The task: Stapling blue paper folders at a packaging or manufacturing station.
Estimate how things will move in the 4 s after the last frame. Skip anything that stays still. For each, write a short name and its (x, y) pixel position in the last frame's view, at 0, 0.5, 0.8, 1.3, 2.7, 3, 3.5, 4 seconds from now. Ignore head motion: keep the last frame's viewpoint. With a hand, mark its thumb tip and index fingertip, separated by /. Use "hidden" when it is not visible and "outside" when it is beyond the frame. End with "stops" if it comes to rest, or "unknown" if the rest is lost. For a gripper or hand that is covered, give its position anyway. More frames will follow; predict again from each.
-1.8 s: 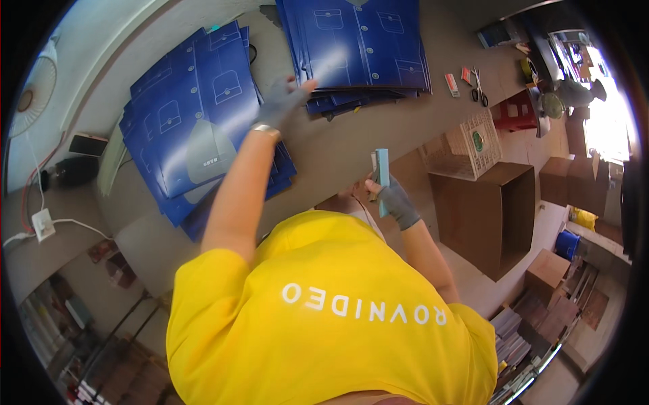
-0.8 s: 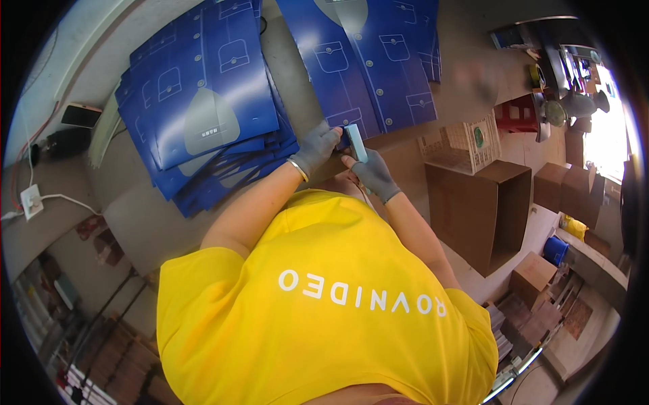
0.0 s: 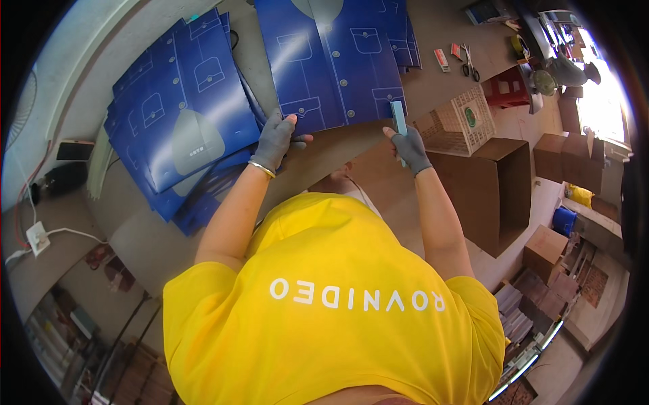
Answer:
light blue plier stapler: (400, 126) (377, 151) (405, 176) (387, 155) (381, 137) (377, 159) (370, 156) (348, 150)
blue shirt-print paper folder: (335, 59) (333, 48) (346, 31) (360, 47) (313, 58) (195, 96) (179, 102) (179, 102)
blue shirt-print paper folder: hidden hidden hidden hidden (387, 33) (387, 33) (347, 19) (336, 63)
left hand: (295, 116)/(297, 111) (352, 109)/(354, 110) (278, 53)/(259, 45) (351, 106)/(354, 107) (265, 112)/(263, 100) (147, 161)/(141, 154) (304, 60)/(288, 70) (319, 131)/(325, 131)
right hand: (386, 130)/(391, 137) (366, 158)/(366, 160) (391, 181)/(390, 179) (377, 161)/(378, 153) (370, 139)/(374, 148) (363, 167)/(362, 164) (358, 160)/(356, 157) (338, 157)/(333, 152)

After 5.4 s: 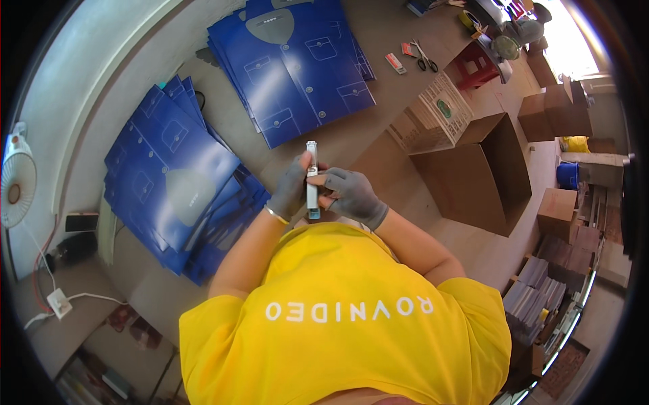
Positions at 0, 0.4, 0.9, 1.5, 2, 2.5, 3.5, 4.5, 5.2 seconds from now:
light blue plier stapler: (312, 180) (319, 171) (321, 160) (336, 158) (329, 173) (342, 169) (331, 171) stops
left hand: (308, 152)/(317, 156) (327, 185)/(325, 157) (324, 179)/(308, 153) (327, 160)/(343, 174) (324, 157)/(331, 163) (354, 161)/(360, 169) (341, 160)/(351, 168) stops
right hand: (320, 201)/(314, 181) (332, 180)/(334, 163) (344, 152)/(338, 135) (346, 129)/(337, 124) (331, 183)/(326, 155) (403, 78)/(404, 78) (399, 82)/(397, 79) (400, 91)/(403, 87) (400, 88)/(401, 84)

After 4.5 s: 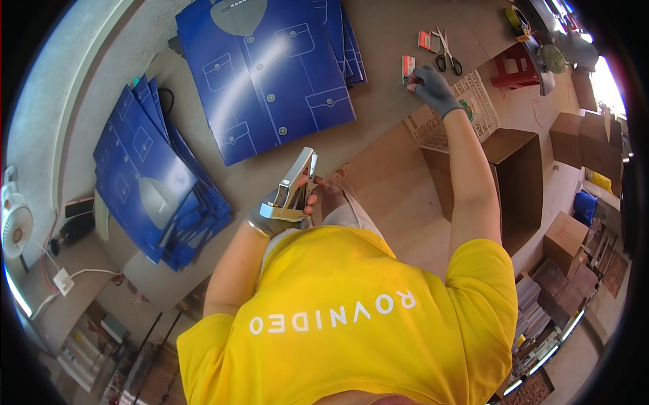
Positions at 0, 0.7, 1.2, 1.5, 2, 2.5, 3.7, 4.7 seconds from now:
light blue plier stapler: (292, 187) (293, 188) (293, 188) (295, 188) (294, 190) (292, 190) (291, 187) (264, 201)
strip of metal staples: hidden hidden hidden hidden hidden hidden (408, 83) (340, 144)
left hand: (305, 178)/(319, 185) (304, 178)/(319, 186) (305, 178)/(320, 183) (306, 178)/(322, 184) (305, 180)/(321, 187) (304, 181)/(319, 186) (303, 176)/(318, 184) (274, 185)/(292, 187)
right hand: (409, 88)/(415, 83) (410, 83)/(413, 79) (412, 83)/(411, 79) (411, 82)/(411, 78) (410, 79)/(411, 76) (409, 81)/(409, 77) (414, 83)/(413, 78) (333, 147)/(333, 140)

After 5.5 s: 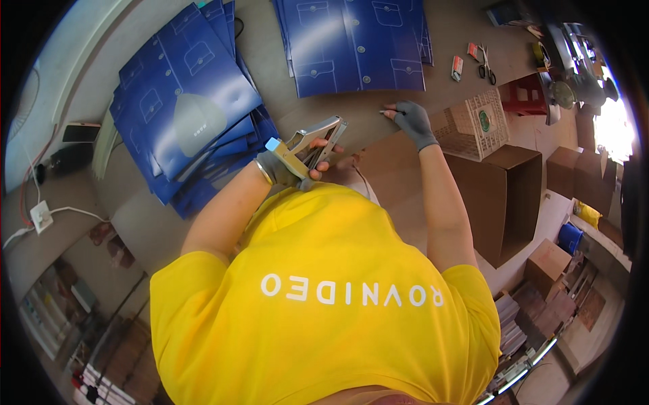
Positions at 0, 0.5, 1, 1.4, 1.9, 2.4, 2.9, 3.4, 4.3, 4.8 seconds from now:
light blue plier stapler: (306, 150) (305, 148) (313, 137) (317, 137) (318, 141) (319, 142) (319, 142) (324, 130) (350, 141) (346, 133)
strip of metal staples: (386, 111) (387, 104) (332, 145) (339, 134) (339, 139) (342, 139) hidden hidden hidden hidden
left hand: (324, 139)/(339, 152) (324, 139)/(337, 150) (325, 134)/(335, 142) (327, 145)/(335, 154) (327, 150)/(336, 162) (328, 152)/(337, 164) (328, 150)/(337, 163) (329, 133)/(334, 144) (346, 179)/(334, 155) (353, 151)/(329, 127)
right hand: (387, 113)/(388, 108) (388, 109)/(391, 103) (336, 149)/(333, 141) (345, 134)/(340, 127) (344, 138)/(339, 131) (346, 138)/(340, 131) (346, 139)/(337, 130) (323, 140)/(332, 82) (372, 101)/(368, 77) (359, 131)/(325, 133)

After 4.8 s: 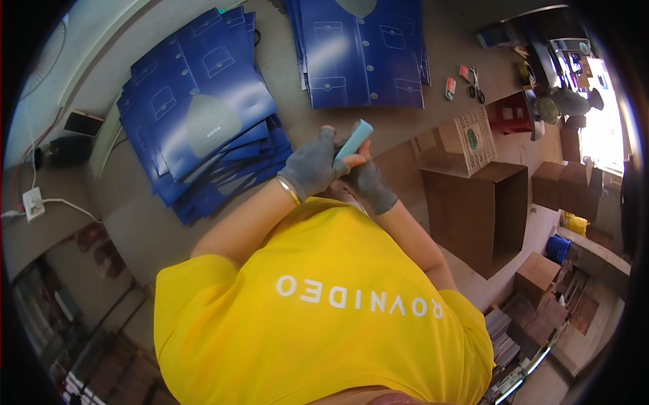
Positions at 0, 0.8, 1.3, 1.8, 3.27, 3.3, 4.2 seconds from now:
light blue plier stapler: (353, 145) (374, 156) (357, 153) (351, 142) (386, 149) (381, 155) (380, 169)
blue shirt-print paper folder: (367, 51) (362, 52) (361, 65) (365, 66) (349, 53) (345, 53) (369, 73)
left hand: (361, 160)/(336, 139) (321, 91)/(319, 100) (333, 124)/(338, 126) (335, 124)/(342, 125) (359, 113)/(363, 112) (354, 112)/(356, 110) (349, 123)/(349, 127)
right hand: (366, 142)/(331, 145) (364, 170)/(361, 159) (346, 160)/(344, 157) (339, 150)/(340, 154) (374, 154)/(373, 162) (370, 166)/(368, 171) (372, 176)/(371, 170)

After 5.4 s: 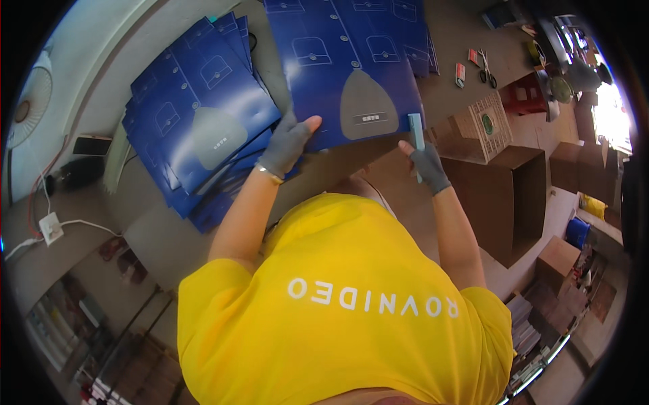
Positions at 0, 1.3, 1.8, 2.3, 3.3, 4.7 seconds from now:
light blue plier stapler: (417, 140) (380, 162) (365, 152) (412, 136) (426, 177) (409, 129)
blue shirt-print paper folder: (350, 61) (194, 103) stops
blue shirt-print paper folder: hidden (372, 54) (367, 70) (357, 66) (348, 38) (354, 61)
left hand: (318, 117)/(313, 96) (341, 109)/(341, 117) (350, 140)/(357, 140) (320, 121)/(321, 115) (276, 56)/(260, 51) (331, 114)/(335, 111)
right hand: (399, 144)/(406, 151) (372, 171)/(367, 160) (355, 162)/(353, 161) (399, 135)/(400, 134) (416, 181)/(414, 177) (397, 130)/(399, 135)

